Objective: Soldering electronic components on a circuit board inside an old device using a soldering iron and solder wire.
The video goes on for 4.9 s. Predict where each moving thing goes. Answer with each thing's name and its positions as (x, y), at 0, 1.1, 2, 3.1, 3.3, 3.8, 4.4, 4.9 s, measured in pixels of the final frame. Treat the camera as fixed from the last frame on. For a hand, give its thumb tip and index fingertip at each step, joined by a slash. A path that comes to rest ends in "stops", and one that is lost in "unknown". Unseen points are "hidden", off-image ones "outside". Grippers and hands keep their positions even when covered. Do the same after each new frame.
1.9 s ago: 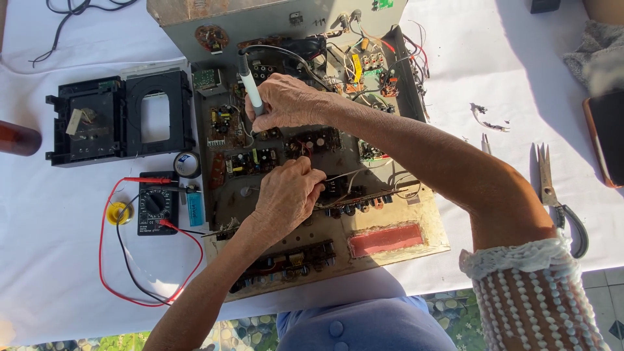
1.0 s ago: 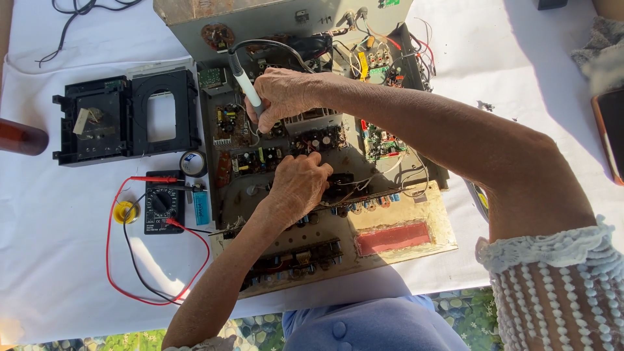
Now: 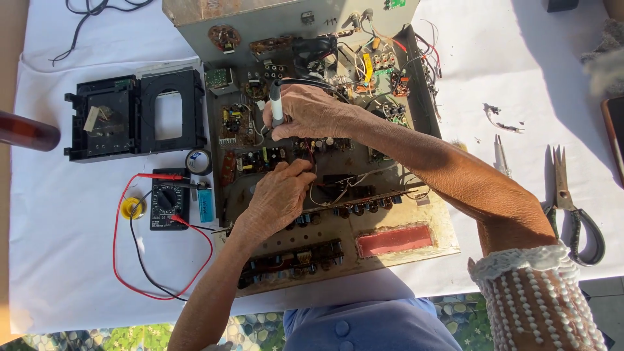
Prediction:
soldering iron with pale grey handle: (277, 108) (273, 114) (345, 99) (333, 108) (332, 109) stops
left hand: (317, 182)/(311, 181) (314, 192)/(316, 169) (309, 182)/(308, 181) (305, 177)/(303, 178) (305, 177)/(305, 177) (306, 178)/(307, 177) stops
right hand: (268, 140)/(275, 126) (258, 143)/(264, 121) (302, 129)/(304, 123) (294, 127)/(310, 116) (297, 131)/(308, 118) stops

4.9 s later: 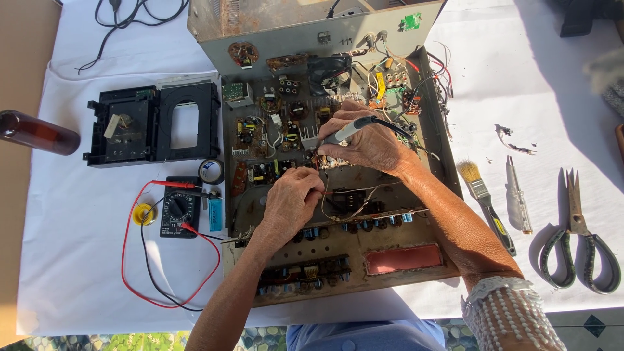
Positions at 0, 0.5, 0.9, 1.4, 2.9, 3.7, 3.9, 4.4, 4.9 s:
soldering iron with pale grey handle: (345, 132) (353, 116) (353, 133) (368, 131) (367, 131) (359, 131) (357, 139) (360, 142) (378, 140)
right hand: (312, 145)/(320, 138) (322, 153)/(327, 140) (324, 158)/(330, 150) (340, 149)/(350, 147) (338, 145)/(346, 139) (333, 144)/(344, 140) (333, 147)/(343, 143) (333, 152)/(339, 146) (340, 157)/(344, 144)

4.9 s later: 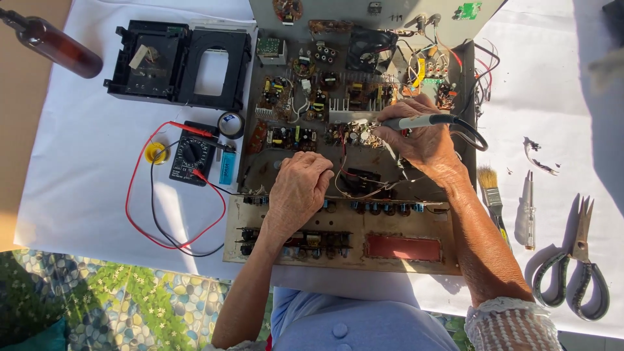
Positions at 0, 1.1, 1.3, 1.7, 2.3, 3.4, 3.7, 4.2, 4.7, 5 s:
soldering iron with pale grey handle: (409, 123) (416, 125) (418, 125) (419, 128) (417, 133) (419, 133) (420, 133) (423, 133) (443, 124) (441, 124)
left hand: (332, 172)/(331, 168) (333, 166)/(326, 162) (327, 155)/(322, 154) (317, 136)/(319, 130) (318, 148)/(319, 146) (326, 153)/(323, 150) stops
right hand: (367, 132)/(373, 120) (375, 128)/(381, 107) (377, 128)/(383, 108) (376, 130)/(381, 110) (377, 133)/(382, 115) (381, 128)/(384, 113) (385, 129)/(388, 113) (390, 127)/(391, 112) (395, 124)/(394, 111) (395, 123)/(394, 109)

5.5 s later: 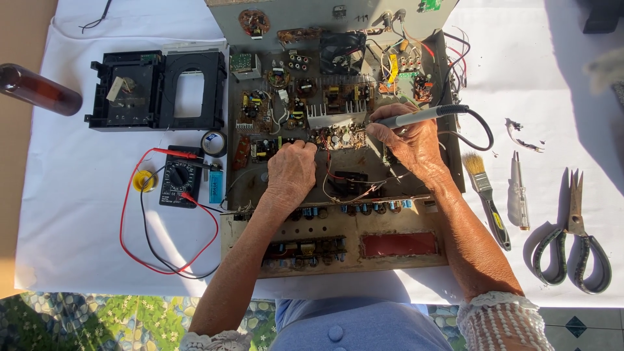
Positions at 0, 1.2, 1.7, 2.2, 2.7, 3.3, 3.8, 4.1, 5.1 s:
soldering iron with pale grey handle: (413, 117) (425, 107) (428, 102) (423, 103) (425, 101) (427, 101) (426, 102) (426, 101) (418, 107)
right hand: (373, 124)/(370, 111) (381, 117)/(376, 105) (388, 115)/(381, 104) (389, 115)/(381, 106) (392, 116)/(383, 107) (378, 112)/(386, 108) (388, 110)/(390, 107) (384, 115)/(391, 109) (375, 121)/(381, 118)

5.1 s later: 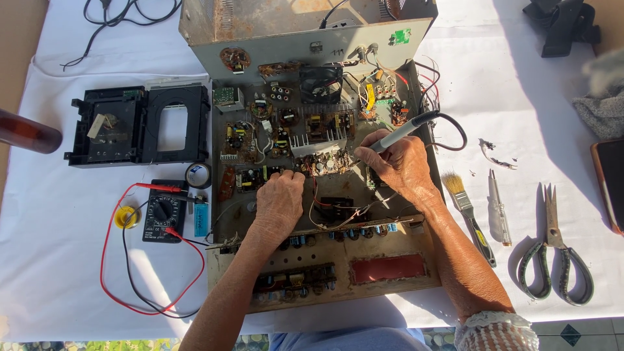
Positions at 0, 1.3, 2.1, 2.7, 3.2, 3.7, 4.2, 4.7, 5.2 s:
soldering iron with pale grey handle: (395, 137) (382, 150) stops
left hand: (295, 195)/(298, 179) (299, 193)/(298, 180) (300, 191)/(297, 181) (293, 191)/(296, 178) (294, 192)/(296, 177) (293, 192)/(297, 177) (292, 190)/(295, 176) (286, 192)/(286, 184) (290, 206)/(286, 194)
right hand: (356, 151)/(361, 147) (348, 163)/(353, 154) (348, 165)/(353, 156) (356, 165)/(358, 151) (360, 155)/(358, 153) stops

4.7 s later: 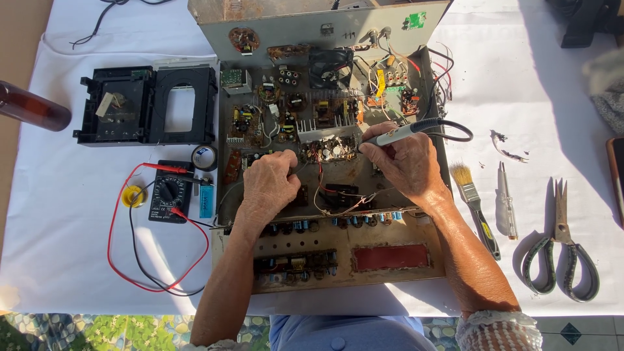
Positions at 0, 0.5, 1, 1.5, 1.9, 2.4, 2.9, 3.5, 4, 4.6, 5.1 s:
small brown circuit board: (300, 197) (300, 197) (300, 197) (298, 195) (299, 193) (311, 177) (311, 177) (312, 176) (313, 175) (314, 175) hidden
left hand: (291, 177)/(291, 169) (295, 191)/(291, 179) (303, 196)/(292, 179) (291, 201)/(289, 179) (290, 197)/(287, 182) (302, 183)/(296, 166) (304, 185)/(297, 167) (302, 182)/(299, 167) (306, 182)/(302, 164) (309, 182)/(304, 163) (318, 179)/(316, 156)

